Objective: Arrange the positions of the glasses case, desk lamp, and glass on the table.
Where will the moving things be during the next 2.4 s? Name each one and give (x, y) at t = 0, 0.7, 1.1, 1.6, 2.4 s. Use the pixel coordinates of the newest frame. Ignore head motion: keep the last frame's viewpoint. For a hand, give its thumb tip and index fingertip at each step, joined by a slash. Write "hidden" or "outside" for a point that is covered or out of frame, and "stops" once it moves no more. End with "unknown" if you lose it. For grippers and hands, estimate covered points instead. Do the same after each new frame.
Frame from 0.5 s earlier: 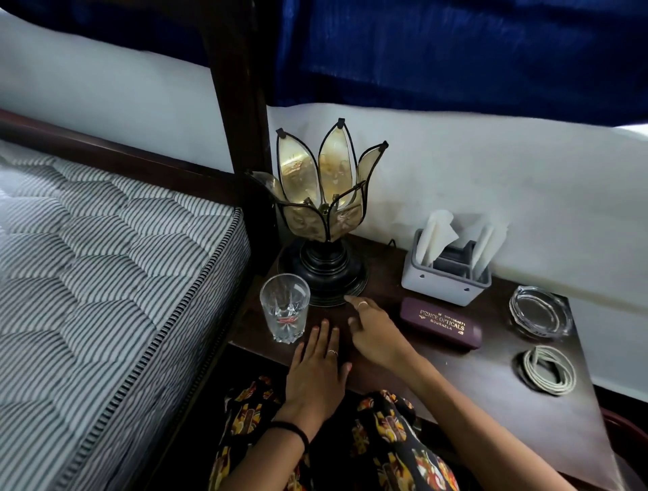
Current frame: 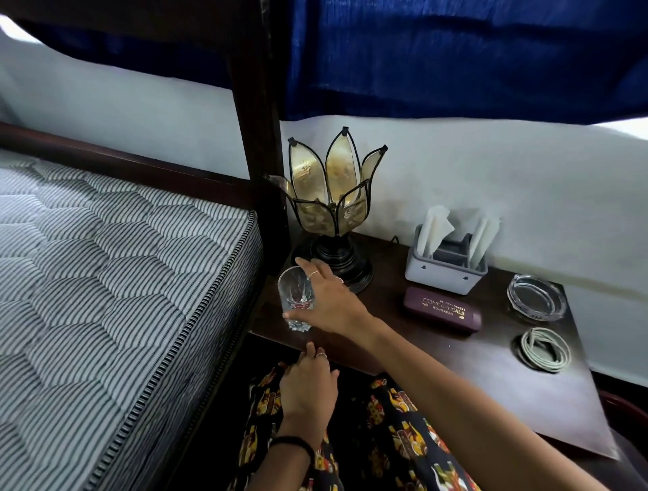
clear drinking glass: (297, 299) (398, 314) (530, 309) (550, 276) (544, 282)
left hand: (337, 363)/(322, 341) (349, 360)/(336, 347) (399, 369)/(378, 340) (428, 367)/(405, 332) (423, 363)/(414, 327)
right hand: (283, 315)/(298, 256) (390, 329)/(409, 284) (524, 319)/(552, 283) (537, 273)/(574, 250) (536, 277)/(579, 254)

